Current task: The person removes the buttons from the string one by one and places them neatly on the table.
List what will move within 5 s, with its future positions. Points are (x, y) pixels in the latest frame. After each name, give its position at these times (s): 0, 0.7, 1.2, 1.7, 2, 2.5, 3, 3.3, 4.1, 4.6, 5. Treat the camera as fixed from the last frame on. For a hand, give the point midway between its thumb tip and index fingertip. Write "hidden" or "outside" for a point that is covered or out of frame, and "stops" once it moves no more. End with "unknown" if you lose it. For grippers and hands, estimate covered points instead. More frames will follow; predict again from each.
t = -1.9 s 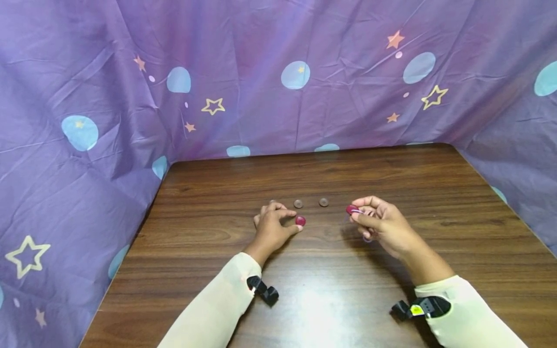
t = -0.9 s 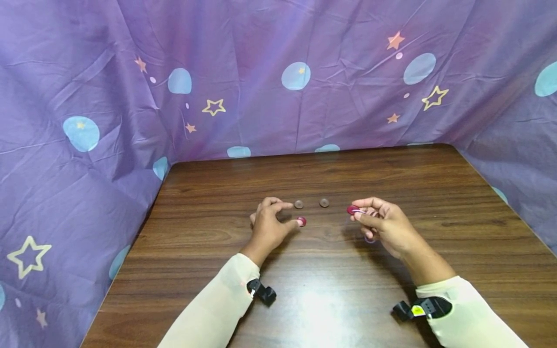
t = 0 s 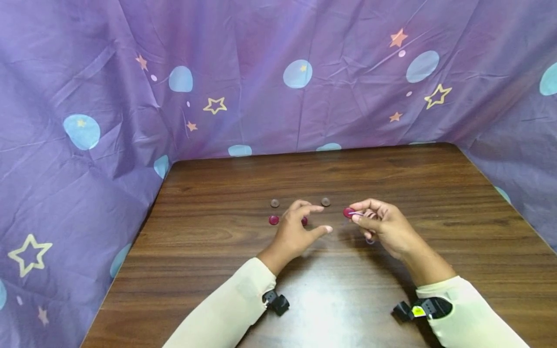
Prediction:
dark red button: (348, 213) (347, 214) (346, 216) (344, 216) (343, 216) (342, 214) (339, 213) (336, 211) (329, 208) stops
left hand: (333, 217) (350, 215) (353, 217) (351, 217) (350, 217) (350, 215) (347, 213) (344, 211) (338, 207) (334, 208) (333, 211)
right hand: (356, 213) (355, 214) (354, 215) (354, 214) (354, 215) (356, 216) (358, 215) (362, 213) (367, 208) stops

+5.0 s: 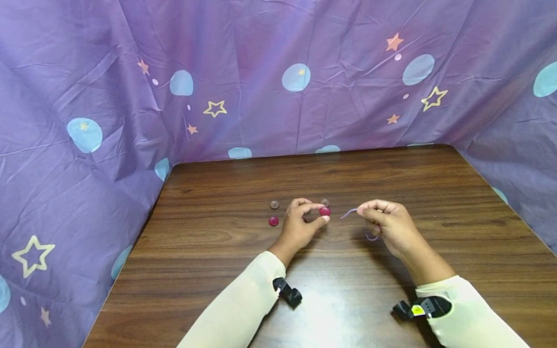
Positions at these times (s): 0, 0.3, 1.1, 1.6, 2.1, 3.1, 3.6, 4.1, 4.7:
dark red button: (325, 212) (325, 213) (326, 216) (328, 219) stops
right hand: (365, 210) (365, 210) (365, 209) (365, 209) (364, 210) (363, 211) (363, 211) (364, 212) (353, 215)

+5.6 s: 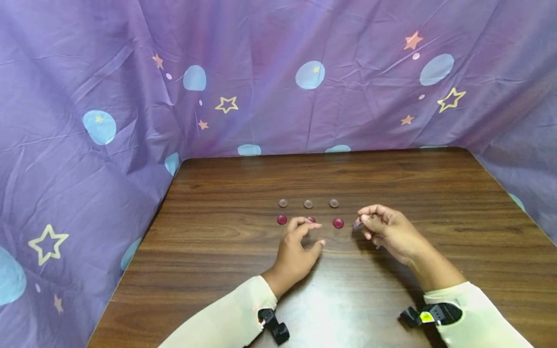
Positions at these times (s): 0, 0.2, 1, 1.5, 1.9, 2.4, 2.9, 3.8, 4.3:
light pink button: hidden hidden (360, 224) (352, 227) (346, 229) (339, 236) (336, 238) (332, 240) (331, 240)
light pink button: hidden hidden hidden (362, 225) (357, 227) (352, 233) (349, 235) (348, 235) (354, 231)
purple string: (359, 223) (356, 224) (357, 243) (348, 234) stops
left hand: (329, 233) (330, 234) (332, 234) (336, 237) (336, 236) (338, 237) (340, 240) stops
right hand: (365, 215) (364, 217) (360, 228) (357, 227) (353, 230) (346, 236) stops

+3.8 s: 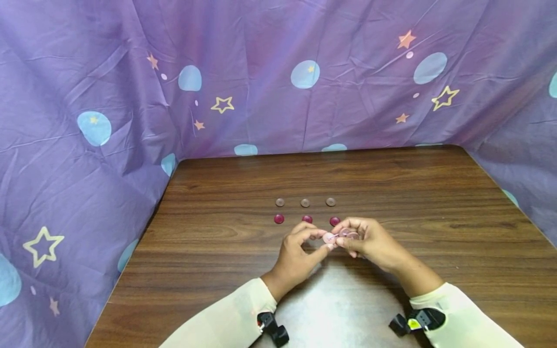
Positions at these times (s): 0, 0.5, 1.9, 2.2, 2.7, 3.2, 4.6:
light pink button: (329, 238) (328, 239) (315, 234) (311, 233) (300, 230) (293, 229) (283, 233)
left hand: (337, 239) (336, 240) (324, 235) (319, 234) (309, 231) (302, 229) (292, 233)
right hand: (341, 237) (343, 237) (344, 235) (344, 235) (345, 235) (344, 235) (347, 228)

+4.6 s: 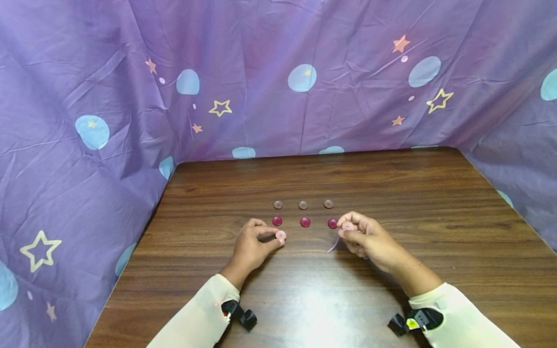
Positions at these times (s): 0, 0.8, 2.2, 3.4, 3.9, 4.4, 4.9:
light pink button: (347, 227) (349, 223) (346, 223) (338, 224) (335, 225) stops
purple string: (338, 240) (339, 238) (336, 233) (341, 232) stops
left hand: (290, 235) (288, 238) (286, 239) (284, 230) (284, 229) (287, 227) (300, 227)

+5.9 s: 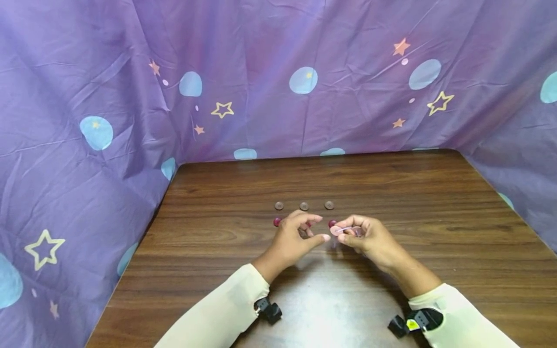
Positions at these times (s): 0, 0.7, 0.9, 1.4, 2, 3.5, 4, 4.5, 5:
light pink button: (336, 230) (335, 231) (335, 232) (333, 233) (331, 233) (324, 231) (321, 232) (314, 229) (307, 230)
left hand: (332, 227) (339, 231) (339, 232) (340, 232) (338, 234) (332, 232) (329, 232) (323, 229) (316, 230)
right hand: (341, 233) (342, 234) (342, 234) (341, 234) (340, 234) (353, 226) (359, 224) stops

